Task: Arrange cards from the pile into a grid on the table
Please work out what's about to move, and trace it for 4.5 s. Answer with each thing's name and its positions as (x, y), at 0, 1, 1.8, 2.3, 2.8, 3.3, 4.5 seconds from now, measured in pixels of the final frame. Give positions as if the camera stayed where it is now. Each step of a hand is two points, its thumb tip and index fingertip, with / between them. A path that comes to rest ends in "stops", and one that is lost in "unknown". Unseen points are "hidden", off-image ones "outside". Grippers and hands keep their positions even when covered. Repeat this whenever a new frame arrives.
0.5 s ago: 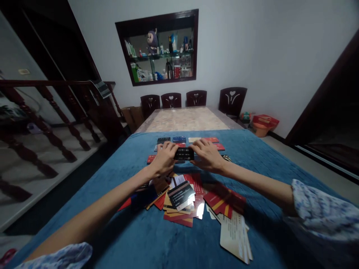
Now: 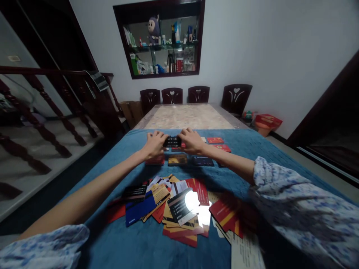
black card with white text: (173, 141) (164, 136) stops
left hand: (164, 148)/(168, 138) (159, 142)/(162, 139) (159, 144)/(162, 139) (158, 144)/(162, 141) (154, 140)/(160, 135) (162, 144)/(165, 145) (209, 193)/(209, 196)
right hand: (178, 148)/(179, 139) (171, 142)/(170, 138) (170, 144)/(170, 139) (169, 145)/(168, 139) (167, 140)/(168, 134) (174, 140)/(172, 142) (223, 188)/(218, 189)

